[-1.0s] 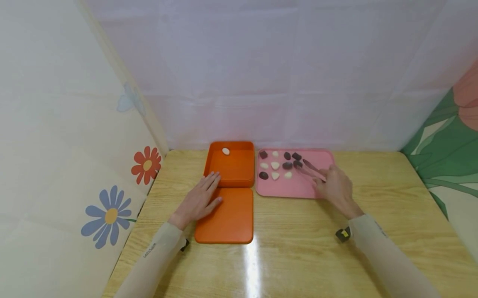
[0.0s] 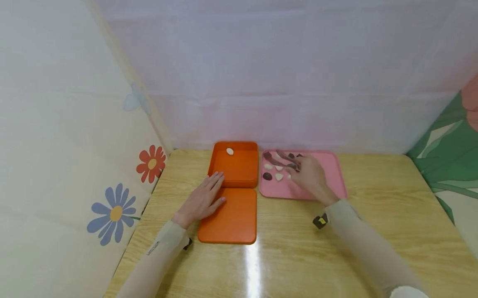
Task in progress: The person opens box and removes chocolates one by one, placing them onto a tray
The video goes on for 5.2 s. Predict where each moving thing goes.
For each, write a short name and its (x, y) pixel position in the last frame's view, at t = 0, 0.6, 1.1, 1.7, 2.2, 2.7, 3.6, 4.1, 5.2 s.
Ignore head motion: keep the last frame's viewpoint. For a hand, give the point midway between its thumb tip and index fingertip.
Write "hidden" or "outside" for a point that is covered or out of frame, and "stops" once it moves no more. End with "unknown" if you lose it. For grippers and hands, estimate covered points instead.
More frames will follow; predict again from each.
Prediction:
metal tongs: (285, 161) (263, 158) (251, 155) (242, 152) (240, 154) (238, 154) (240, 153) (239, 154) (261, 164)
white oval chocolate: (230, 151) (230, 151) (230, 151) (230, 151) (230, 151) (230, 151) (231, 149) (230, 149) (248, 156)
right hand: (280, 167) (256, 161) (246, 155) (237, 156) (235, 162) (234, 160) (234, 161) (234, 160) (254, 170)

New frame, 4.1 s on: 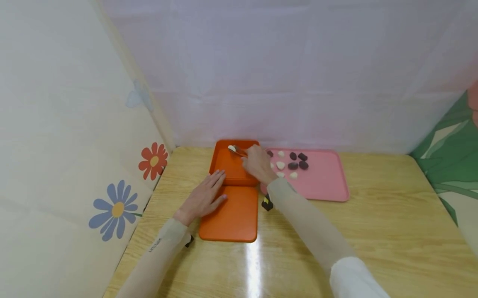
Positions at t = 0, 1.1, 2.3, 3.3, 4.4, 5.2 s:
metal tongs: (240, 152) (262, 163) (295, 179) (310, 184) (317, 184) (331, 180)
white oval chocolate: (232, 147) (249, 155) (281, 169) (296, 174) (304, 174) (304, 175)
right hand: (235, 159) (255, 168) (288, 183) (305, 188) (312, 189) (328, 185)

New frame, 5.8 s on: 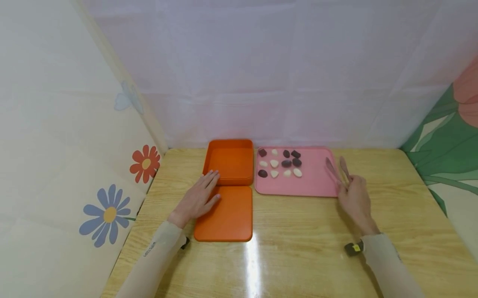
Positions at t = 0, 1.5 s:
metal tongs: (340, 174) (353, 176)
right hand: (337, 179) (348, 182)

